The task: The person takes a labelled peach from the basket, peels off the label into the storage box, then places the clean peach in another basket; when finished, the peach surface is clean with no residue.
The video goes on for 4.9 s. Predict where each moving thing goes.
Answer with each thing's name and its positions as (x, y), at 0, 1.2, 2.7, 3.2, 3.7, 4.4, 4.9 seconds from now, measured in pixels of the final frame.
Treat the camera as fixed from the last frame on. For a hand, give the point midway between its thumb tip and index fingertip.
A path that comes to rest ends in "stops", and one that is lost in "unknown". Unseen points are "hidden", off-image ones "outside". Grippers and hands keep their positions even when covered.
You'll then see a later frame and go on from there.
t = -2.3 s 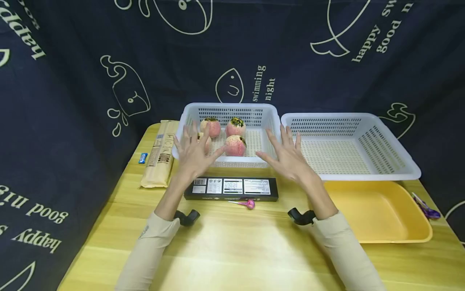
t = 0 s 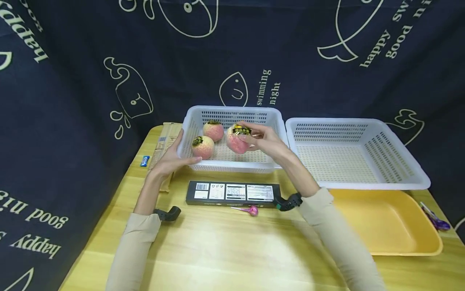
pink and yellow peach: (239, 139) (229, 225) (233, 227) (233, 226) (233, 226) (293, 167) (330, 170)
black and gold sticker label: (241, 130) (230, 218) (323, 200) (346, 214) (339, 217) stops
right hand: (242, 134) (234, 217) (328, 198) (354, 210) (427, 145) (411, 153) (412, 153)

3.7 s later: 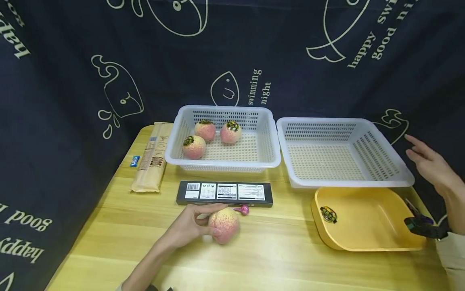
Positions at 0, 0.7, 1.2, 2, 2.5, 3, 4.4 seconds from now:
pink and yellow peach: (224, 226) (286, 165) (321, 168) (313, 170) stops
pink and yellow peach: (230, 132) (230, 132) (230, 132) (230, 132) (230, 132) (230, 132) (223, 138)
black and gold sticker label: (232, 125) (232, 125) (232, 125) (232, 125) (232, 125) (232, 125) (223, 130)
left hand: (227, 219) (286, 163) (328, 164) (245, 138) (185, 140) stops
right hand: (412, 143) (397, 151) stops

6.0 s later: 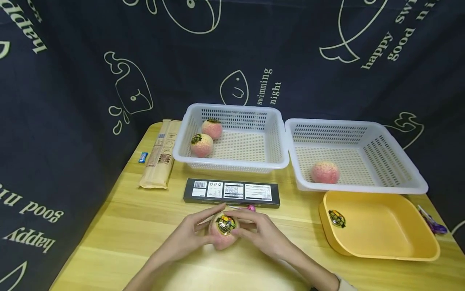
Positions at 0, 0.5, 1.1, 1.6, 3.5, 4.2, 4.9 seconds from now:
pink and yellow peach: (224, 232) (224, 233) (227, 231) (228, 233) (281, 168) (329, 170) (330, 174)
black and gold sticker label: (225, 225) (228, 226) (251, 222) (361, 208) (357, 219) stops
left hand: (226, 222) (228, 225) (228, 226) (230, 227) (283, 164) (336, 165) (338, 171)
right hand: (231, 223) (233, 224) (259, 217) (367, 205) (412, 152) stops

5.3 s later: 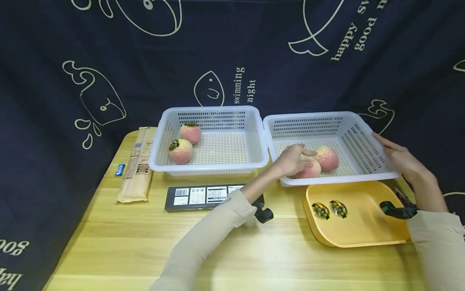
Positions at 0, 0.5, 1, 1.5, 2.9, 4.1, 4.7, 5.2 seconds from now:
pink and yellow peach: (308, 168) (297, 167) stops
pink and yellow peach: (181, 151) (181, 151) (181, 151) (181, 151) (181, 151) (223, 239) (227, 237) (229, 235)
black and gold sticker label: (174, 145) (174, 145) (174, 145) (174, 145) (177, 145) (219, 236) (227, 234) (231, 232)
left hand: (317, 159) (197, 134) (169, 144) (169, 145) (168, 145) (168, 145) (183, 172) (230, 228)
right hand: (386, 139) (384, 138) (382, 132) (233, 110) (178, 144) (222, 235) (230, 233) (236, 231)

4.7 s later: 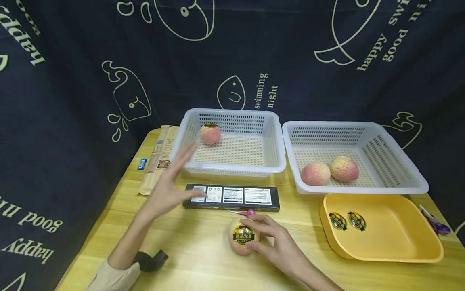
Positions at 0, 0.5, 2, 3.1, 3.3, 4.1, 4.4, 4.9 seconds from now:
pink and yellow peach: (243, 237) (245, 235) (245, 238) (246, 243) (251, 241) (311, 146) (309, 157) (306, 156)
black and gold sticker label: (243, 234) (248, 233) (346, 214) (348, 232) stops
left hand: (205, 171) (247, 228) (248, 233) (249, 238) (254, 231) (316, 140) (319, 153) (266, 128)
right hand: (247, 233) (253, 232) (351, 212) (391, 186) (419, 150) (413, 154) stops

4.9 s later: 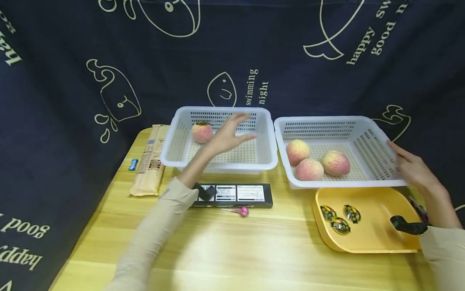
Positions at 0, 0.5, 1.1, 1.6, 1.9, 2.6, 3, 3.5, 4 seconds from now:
pink and yellow peach: (202, 132) (202, 132) (202, 132) (201, 135) (200, 138) (234, 183) (242, 234) (246, 234) (248, 235)
black and gold sticker label: (203, 123) (203, 123) (203, 123) (201, 126) (196, 132) (237, 179) (241, 232) (246, 232) (251, 229)
left hand: (257, 125) (182, 141) (182, 144) (183, 143) (182, 143) (182, 144) (181, 143) (188, 156) (251, 232)
right hand: (402, 147) (352, 122) (211, 118) (202, 126) (196, 130) (238, 177) (242, 229) (252, 228) (257, 229)

